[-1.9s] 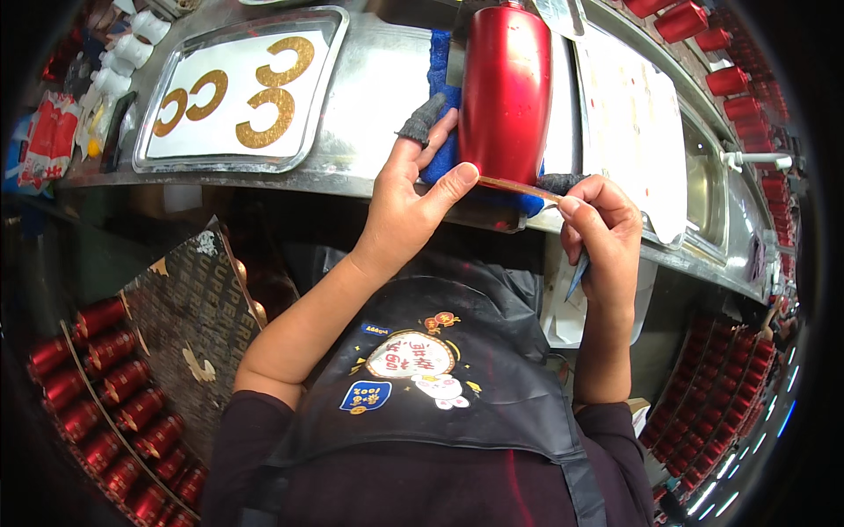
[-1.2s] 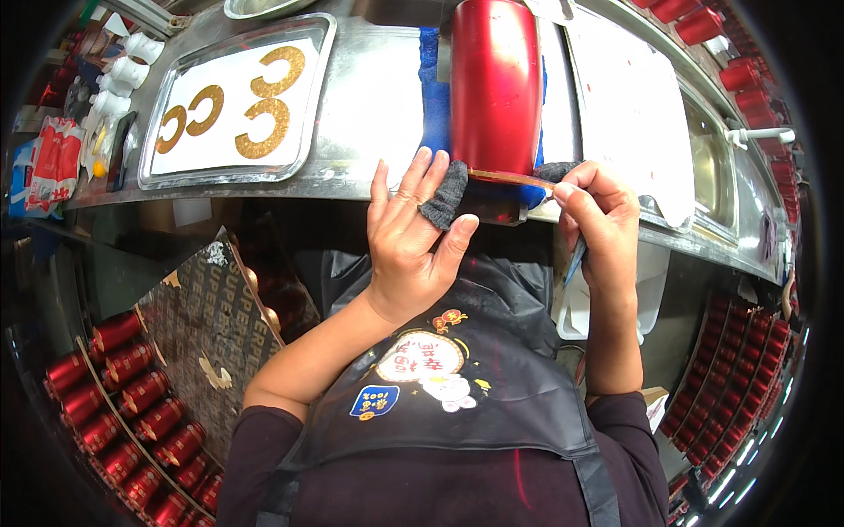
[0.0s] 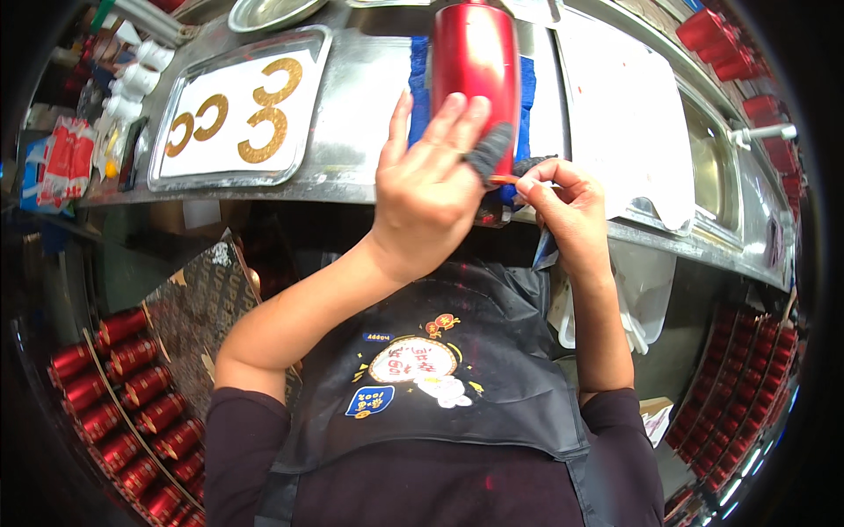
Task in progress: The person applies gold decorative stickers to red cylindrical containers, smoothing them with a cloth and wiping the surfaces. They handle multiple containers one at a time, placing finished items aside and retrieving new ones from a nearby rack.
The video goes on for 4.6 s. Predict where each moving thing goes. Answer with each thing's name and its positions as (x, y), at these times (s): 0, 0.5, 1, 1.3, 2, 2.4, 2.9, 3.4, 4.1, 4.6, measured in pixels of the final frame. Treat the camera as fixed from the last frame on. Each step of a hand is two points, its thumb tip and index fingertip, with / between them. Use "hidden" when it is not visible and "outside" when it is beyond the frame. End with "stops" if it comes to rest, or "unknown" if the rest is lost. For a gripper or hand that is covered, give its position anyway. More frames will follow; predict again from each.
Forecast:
thin gold strip decal: (502, 179) (479, 181) (506, 182) (481, 180) (497, 182) (475, 181) (483, 181) (496, 182) (485, 180) (469, 178)
blue squeegee card: (545, 248) (549, 266) (542, 252) (537, 252) (540, 250) (536, 255) (541, 255) (536, 248) (536, 249) (527, 254)
left hand: (479, 186)/(485, 154) (443, 210)/(432, 178) (456, 207)/(475, 183) (471, 186)/(462, 141) (454, 204)/(472, 178) (463, 187)/(451, 135) (447, 205)/(444, 176) (479, 191)/(484, 156) (450, 203)/(453, 176) (460, 189)/(450, 135)
right hand: (520, 180)/(524, 188) (526, 191)/(533, 202) (520, 184)/(525, 192) (513, 189)/(515, 194) (517, 185)/(520, 190) (511, 189)/(513, 194) (520, 187)/(523, 194) (509, 186)/(509, 188) (513, 184)/(514, 189) (505, 189)/(506, 191)

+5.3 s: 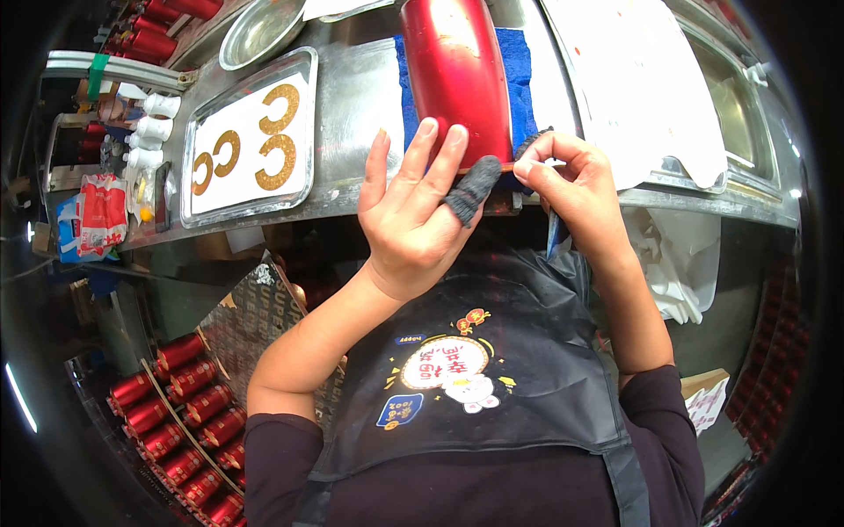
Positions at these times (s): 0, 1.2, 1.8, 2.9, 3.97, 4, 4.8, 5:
thin gold strip decal: (505, 167) (458, 178) (487, 172) (492, 168) (489, 171) (490, 170) (482, 174) (474, 175)
blue squeegee card: (554, 233) (523, 243) (548, 257) (553, 255) (550, 247) (549, 246) (546, 251) (548, 259)
left hand: (473, 194)/(473, 177) (455, 183)/(442, 141) (467, 180)/(450, 133) (457, 207)/(443, 179) (448, 207)/(446, 180) (447, 208)/(447, 181) (478, 179)/(463, 115) (456, 208)/(433, 156)
right hand: (518, 167)/(524, 174) (481, 168)/(519, 147) (535, 168)/(530, 177) (539, 165)/(540, 173) (530, 163)/(536, 172) (530, 163)/(535, 173) (517, 173)/(522, 176) (519, 176)/(525, 181)

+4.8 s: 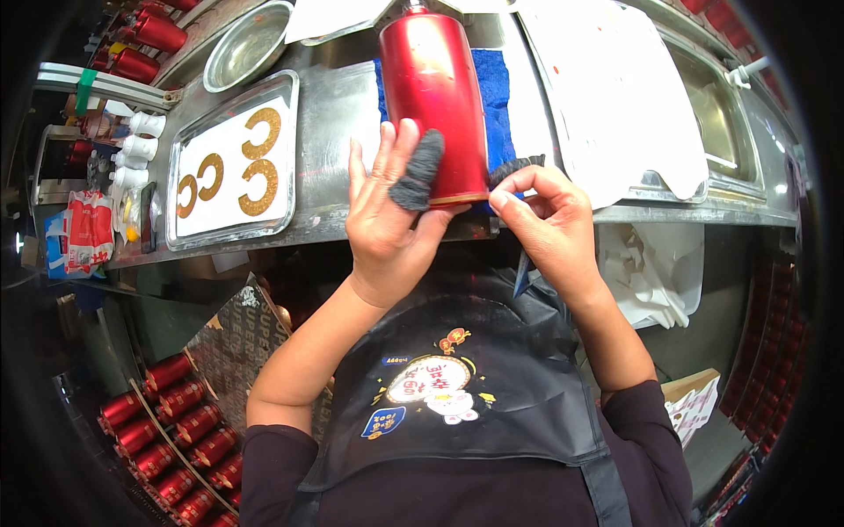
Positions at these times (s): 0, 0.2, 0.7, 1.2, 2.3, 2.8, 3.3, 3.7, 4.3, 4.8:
blue squeegee card: (524, 273) (525, 281) (529, 268) (526, 259) (482, 275) (484, 277) (483, 272) (517, 278) hidden hidden
left hand: (455, 204)/(439, 142) (434, 233)/(410, 183) (431, 230)/(426, 204) (453, 200)/(461, 167) (419, 235)/(420, 207) (420, 233)/(424, 204) (422, 225)/(440, 192) (474, 221)/(471, 213) (450, 192)/(413, 114) (484, 187)/(458, 107)
right hand: (493, 197)/(499, 200) (495, 201)/(501, 206) (499, 192)/(503, 199) (500, 187)/(504, 196) (467, 191)/(488, 171) (462, 189)/(486, 167) (477, 187)/(484, 168) (524, 206)/(519, 181) (497, 233)/(490, 213) (486, 231)/(457, 217)

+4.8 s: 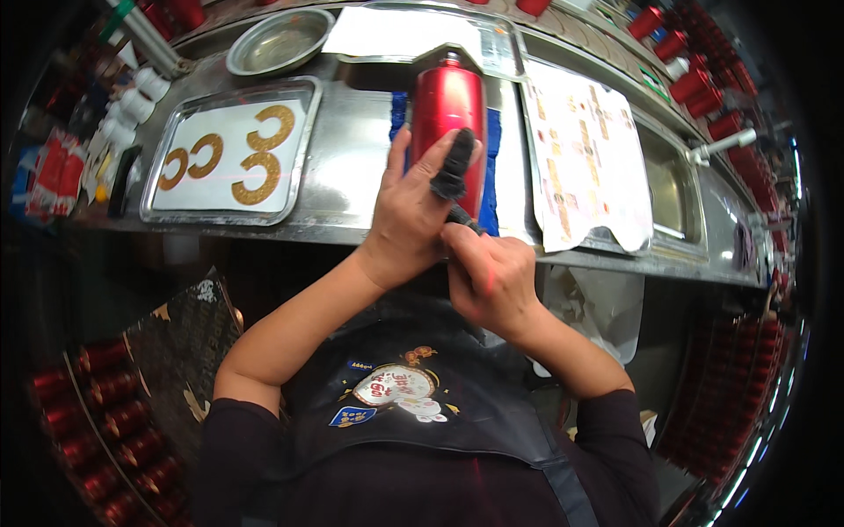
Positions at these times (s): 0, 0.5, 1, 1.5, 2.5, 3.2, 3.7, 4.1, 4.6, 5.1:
thin gold strip decal: (444, 221) (443, 223) (423, 224) (428, 230) (444, 238) (453, 223) (445, 221) stops
blue squeegee card: hidden hidden hidden (611, 197) (638, 152) (602, 147) (534, 144) (527, 244) (539, 247) (543, 255)
gold lettered label decal: hidden hidden hidden hidden hidden (561, 135) (456, 149) (452, 154) (455, 151) (452, 160)
left hand: (473, 217)/(475, 148) (437, 222)/(426, 155) (424, 221)/(426, 168) (422, 227)/(421, 164) (441, 233)/(429, 161) (460, 225)/(452, 148) (433, 178)/(412, 136) (405, 180)/(388, 143) (445, 182)/(449, 118) (431, 167)/(439, 105)
right hand: (467, 255)/(449, 237) (468, 260)/(466, 244) (458, 272)/(459, 250) (623, 159)/(624, 151) (645, 121)/(650, 123) (610, 100)/(609, 88) (473, 83)/(470, 81) (498, 182)/(489, 162) (493, 200)/(494, 178) (494, 199)/(499, 197)

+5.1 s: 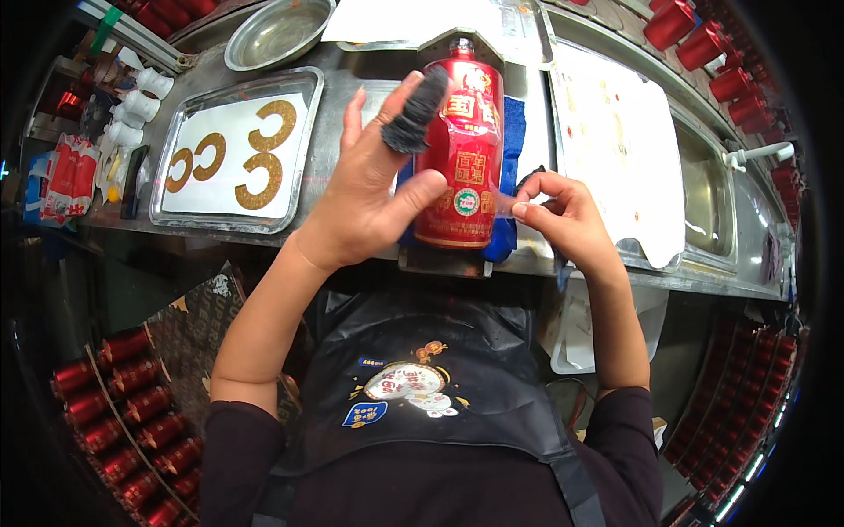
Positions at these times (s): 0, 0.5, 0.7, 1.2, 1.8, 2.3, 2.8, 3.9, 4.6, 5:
blue squeegee card: (563, 274) (549, 262) (543, 257) (524, 241) (533, 246) (529, 246) (534, 245) (535, 264) (550, 250) (501, 204)
left hand: (438, 180)/(448, 106) (431, 189)/(397, 114) (433, 196)/(401, 119) (433, 201)/(403, 131) (437, 205)/(397, 135) (444, 204)/(399, 130) (436, 201)/(395, 127) (437, 189)/(408, 125) (440, 216)/(392, 136) unknown
right hand: (513, 207)/(519, 205) (462, 173)/(473, 94) (461, 191)/(473, 103) (457, 175)/(469, 87) (473, 183)/(488, 92) (468, 181)/(484, 88) (474, 173)/(490, 85) (473, 202)/(484, 114) (524, 162)/(531, 103) (502, 197)/(511, 165)

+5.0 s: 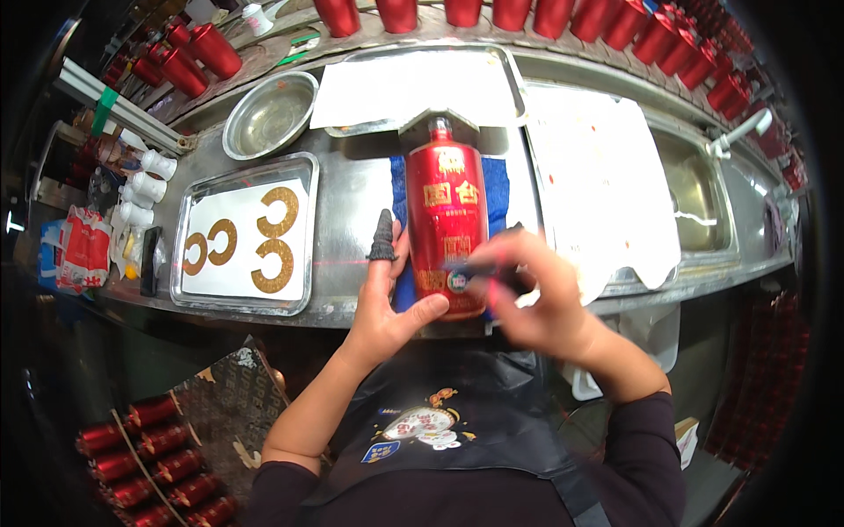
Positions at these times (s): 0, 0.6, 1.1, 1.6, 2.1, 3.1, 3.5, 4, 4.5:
red metallic bottle: (445, 229) (442, 227) (448, 227) (443, 232) (445, 233) (443, 228) (433, 235) (429, 237) (419, 241)
thin gold strip decal: (457, 314) (458, 315) (461, 313) (446, 314) (454, 313) (446, 312) (433, 319) (447, 312) (430, 310)
blue squeegee card: (485, 273) (472, 208) (464, 198) (446, 256) (480, 162) (518, 253) (495, 285) (522, 272) (454, 256)
gold lettered label decal: (454, 235) (456, 236) (451, 238) (449, 237) (452, 237) (422, 233) (472, 227) (481, 225) (438, 232)
right hand: (487, 265)/(489, 238) (452, 179)/(452, 149) (480, 175)/(479, 150) (453, 317)/(440, 310) (463, 195)/(467, 178) (504, 247)/(515, 239) (477, 276)/(486, 264) (512, 264)/(527, 257) (438, 277)/(415, 268)

